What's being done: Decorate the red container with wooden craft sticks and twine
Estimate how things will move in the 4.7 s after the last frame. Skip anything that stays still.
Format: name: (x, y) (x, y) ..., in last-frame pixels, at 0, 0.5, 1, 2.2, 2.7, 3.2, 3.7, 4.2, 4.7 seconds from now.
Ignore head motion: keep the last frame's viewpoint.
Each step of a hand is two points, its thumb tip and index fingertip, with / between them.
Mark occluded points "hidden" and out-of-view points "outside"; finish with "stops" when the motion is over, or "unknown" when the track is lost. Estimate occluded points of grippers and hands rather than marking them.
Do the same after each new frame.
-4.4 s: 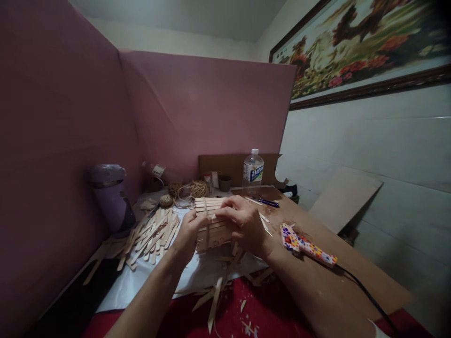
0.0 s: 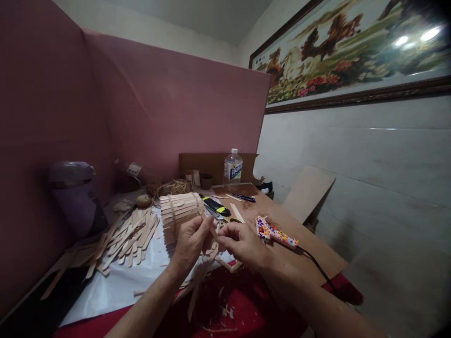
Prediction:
wooden craft stick: (214, 232) (218, 237) (218, 238) (229, 228) (226, 232) (232, 238) stops
left hand: (214, 218)/(215, 232) (216, 216)/(218, 232) (217, 218)/(219, 233) (222, 228)/(224, 222) (206, 232)/(216, 224) (230, 240)/(230, 246) (231, 239)/(227, 252) stops
right hand: (215, 240)/(220, 244) (216, 245)/(225, 253) (221, 246)/(224, 254) (233, 230)/(237, 239) (244, 227)/(245, 236) (236, 233)/(240, 243) (232, 234)/(235, 241) (234, 235)/(234, 246) (232, 235)/(233, 245)

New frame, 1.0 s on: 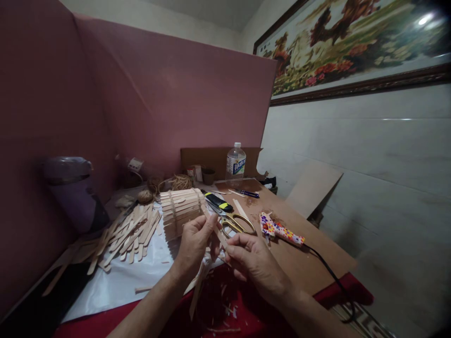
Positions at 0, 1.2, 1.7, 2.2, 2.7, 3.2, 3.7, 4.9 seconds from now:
wooden craft stick: (221, 237) (231, 225) (228, 229) (235, 235) (234, 235) (234, 238) (233, 236) (230, 232)
left hand: (219, 215)/(222, 230) (224, 225)/(227, 220) (208, 229)/(218, 221) (233, 238)/(232, 243) (234, 236)/(230, 250) (236, 238)/(233, 250) (234, 236)/(231, 248) (228, 239)/(229, 244)
right hand: (223, 245)/(227, 252) (236, 228)/(240, 237) (248, 224)/(249, 234) (239, 231)/(243, 241) (235, 232)/(238, 238) (237, 232)/(237, 244) (235, 233)/(236, 243) (231, 230)/(232, 244)

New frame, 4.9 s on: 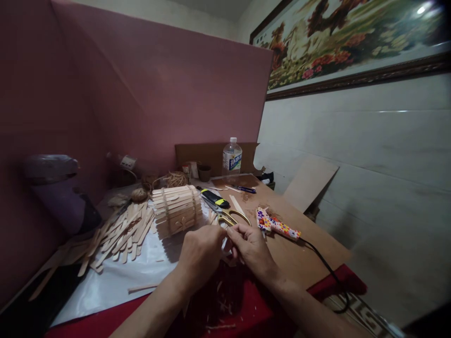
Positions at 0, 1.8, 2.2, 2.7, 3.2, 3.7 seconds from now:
gold-handled scissors: (225, 214) (241, 232) (240, 236) (235, 232) (226, 233) (225, 233)
wooden craft stick: (225, 229) (213, 217) (208, 200) (214, 198) (205, 202) (207, 204)
left hand: (223, 236)/(224, 241) (218, 218)/(216, 223) (213, 202)/(211, 211) (217, 198)/(214, 208) (208, 201)/(205, 211) (212, 203)/(207, 215)
right hand: (226, 227)/(227, 241) (233, 227)/(238, 236) (244, 230)/(228, 232) (234, 233)/(228, 244) (218, 241)/(212, 231) (219, 245)/(211, 233)

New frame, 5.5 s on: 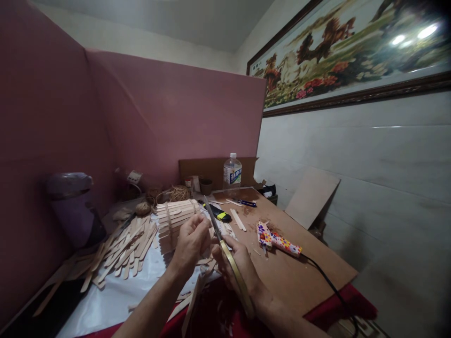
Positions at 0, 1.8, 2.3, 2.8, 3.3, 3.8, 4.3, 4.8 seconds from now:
wooden craft stick: (209, 223) hidden hidden (196, 215) (194, 217) (196, 215) (201, 224) (201, 221)
left hand: (212, 217)/(205, 229) (223, 251)/(225, 257) (211, 232)/(219, 230) (195, 216)/(200, 218) (190, 214)/(193, 221) (193, 215)/(196, 221) (200, 220)/(202, 234) (204, 221)/(204, 229)

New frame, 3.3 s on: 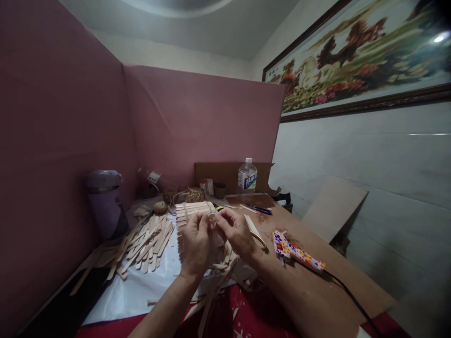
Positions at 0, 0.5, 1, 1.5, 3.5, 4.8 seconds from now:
wooden craft stick: (212, 217) (214, 216) (219, 225) (219, 222) (226, 226) (227, 227)
left hand: (208, 214)/(211, 221) (211, 215)/(213, 222) (219, 221)/(220, 235) (223, 222)/(222, 230) (228, 225)/(226, 236) (230, 224)/(227, 235)
right hand: (214, 214)/(217, 223) (220, 215)/(218, 223) (224, 229)/(216, 225) (237, 214)/(233, 225) unknown

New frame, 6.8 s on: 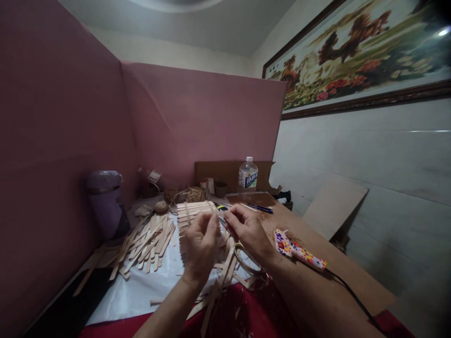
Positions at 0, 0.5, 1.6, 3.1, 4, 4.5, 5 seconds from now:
right hand: (224, 211)/(227, 222) (203, 213)/(205, 220) (204, 215)/(202, 216) (208, 221)/(203, 216) (202, 221)/(204, 224) stops

